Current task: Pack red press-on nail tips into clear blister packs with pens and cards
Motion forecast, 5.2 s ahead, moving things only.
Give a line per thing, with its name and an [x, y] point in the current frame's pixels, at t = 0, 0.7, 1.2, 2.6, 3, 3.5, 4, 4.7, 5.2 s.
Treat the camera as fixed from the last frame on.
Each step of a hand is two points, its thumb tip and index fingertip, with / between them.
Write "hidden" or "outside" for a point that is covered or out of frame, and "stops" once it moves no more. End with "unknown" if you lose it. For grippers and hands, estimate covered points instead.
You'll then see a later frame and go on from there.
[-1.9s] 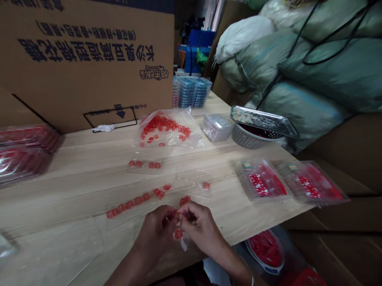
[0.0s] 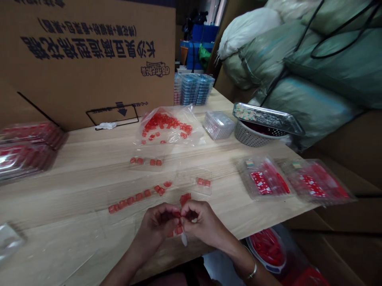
red press-on nail tip: [180, 214] [178, 220] [175, 218] [193, 180] stops
left hand: [182, 219]/[182, 214] [181, 220]/[179, 218] [175, 219]/[175, 223] [169, 210]/[172, 205] [181, 188]/[184, 191] [180, 201]/[186, 204] [185, 217]/[181, 215] [183, 232]/[176, 222] [153, 261]/[143, 254]
right hand: [183, 222]/[182, 224] [179, 224]/[181, 227] [182, 230]/[171, 226] [194, 180]/[193, 184] [194, 180]/[192, 180] [194, 189]/[188, 185] [187, 220]/[189, 213] [184, 233]/[186, 225] [203, 256]/[208, 252]

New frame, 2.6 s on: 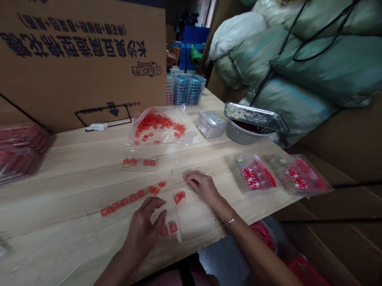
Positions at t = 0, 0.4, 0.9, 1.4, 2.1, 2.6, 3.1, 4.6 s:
left hand: [162, 210]/[166, 205] [175, 188]/[178, 190] [174, 201]/[179, 203] [178, 216]/[175, 214] [177, 230]/[169, 221] [147, 262]/[136, 255] [170, 228]/[170, 232] [159, 225]/[156, 212]
right hand: [187, 180]/[186, 183] [188, 179]/[186, 179] [187, 188]/[181, 184] [181, 218]/[182, 212] [178, 232]/[179, 224] [197, 252]/[201, 248] [171, 222]/[174, 221] [160, 224]/[159, 230]

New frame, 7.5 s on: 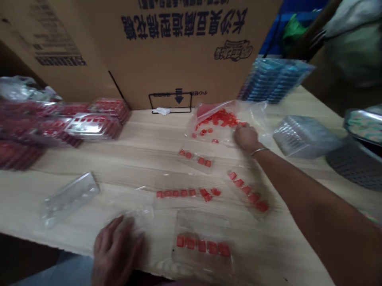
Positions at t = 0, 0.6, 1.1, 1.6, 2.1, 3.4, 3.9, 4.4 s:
clear blister tray with a long row of large red nail tips: [203, 245] [203, 245] [203, 245] [203, 245] [203, 245] [203, 245] [203, 245] [218, 252]
clear plastic blister tray: [131, 213] [131, 213] [131, 213] [131, 213] [144, 227] [133, 238] [137, 239] [137, 239]
handful of red nail tips: hidden [253, 195] [245, 223] [243, 218] [237, 205] [224, 199] [135, 176] [140, 177]
small bunch of red nail tips: [207, 195] [207, 195] [200, 179] hidden hidden [101, 245] [98, 249] [95, 253]
left hand: [135, 238]/[134, 226] [192, 209]/[194, 210] [201, 180]/[208, 173] [215, 199]/[220, 198] [132, 229]/[136, 224] [110, 237]/[112, 233] [107, 251]/[110, 239] [91, 234]/[103, 232]

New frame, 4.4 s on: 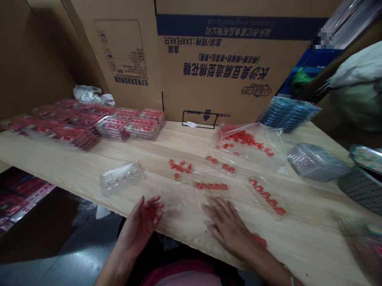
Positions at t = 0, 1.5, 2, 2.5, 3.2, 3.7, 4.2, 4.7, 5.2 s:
clear blister tray with a long row of large red nail tips: [248, 234] [269, 234] stops
small bunch of red nail tips: [151, 213] hidden hidden [190, 237] [189, 240] hidden hidden hidden hidden
red press-on nail tip: hidden hidden hidden [194, 235] [193, 236] [189, 245] [188, 235] [187, 209] [188, 210]
left hand: [149, 198]/[157, 199] [170, 208]/[171, 210] [169, 207]/[169, 200] [193, 228]/[193, 228] [192, 233]/[187, 235] [191, 249]/[192, 250] [191, 230]/[186, 232] [179, 217]/[182, 222] [173, 208]/[183, 202]
right hand: [212, 223]/[205, 207] [195, 205]/[193, 205] [191, 178]/[189, 177] [195, 235]/[190, 239] [191, 240]/[190, 240] [194, 252]/[192, 256] [185, 237]/[189, 234] [189, 208]/[189, 216] [182, 229]/[174, 225]

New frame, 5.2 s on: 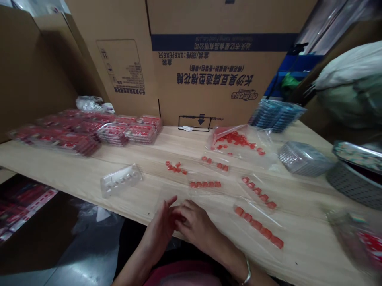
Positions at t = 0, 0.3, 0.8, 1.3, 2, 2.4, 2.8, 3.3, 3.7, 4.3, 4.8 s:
small bunch of red nail tips: hidden [176, 221] [178, 233] hidden hidden hidden hidden hidden hidden [161, 218] hidden
red press-on nail tip: hidden hidden [183, 231] [192, 221] [182, 223] [178, 226] [180, 227] [177, 225] [178, 205] stops
left hand: [168, 202]/[179, 198] [181, 230]/[182, 203] [177, 230]/[173, 229] [155, 217]/[153, 214] [185, 226]/[183, 223] [181, 231]/[182, 228] [178, 237]/[181, 227] [178, 226]/[176, 228] [168, 213]/[166, 205] [147, 201]/[164, 202] [173, 223]/[174, 208]
right hand: [178, 223]/[170, 219] [185, 225]/[183, 223] [185, 232]/[187, 228] [194, 224]/[193, 218] [182, 229]/[178, 232] [181, 239]/[175, 241] [182, 238]/[181, 240] [176, 227]/[181, 230] [177, 210]/[180, 211] [170, 216]/[168, 218] [173, 226]/[174, 226]

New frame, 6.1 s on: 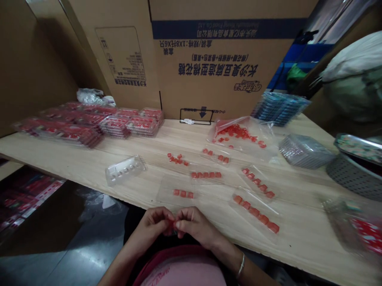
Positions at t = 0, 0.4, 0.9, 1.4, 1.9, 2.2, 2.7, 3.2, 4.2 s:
left hand: [174, 222]/[174, 222] [162, 203]/[161, 203] [172, 213]/[166, 214] [168, 207]/[169, 199] [171, 194]/[172, 195] [172, 194]/[175, 194] [157, 192]/[156, 184] [162, 195]/[163, 186] [164, 198]/[165, 194]
right hand: [174, 223]/[176, 227] [173, 193]/[175, 199] [169, 217]/[172, 213] [168, 204]/[172, 203] [176, 190]/[171, 191] [184, 157]/[177, 158] [169, 192]/[164, 190] [164, 193]/[160, 192] [166, 198]/[165, 201]

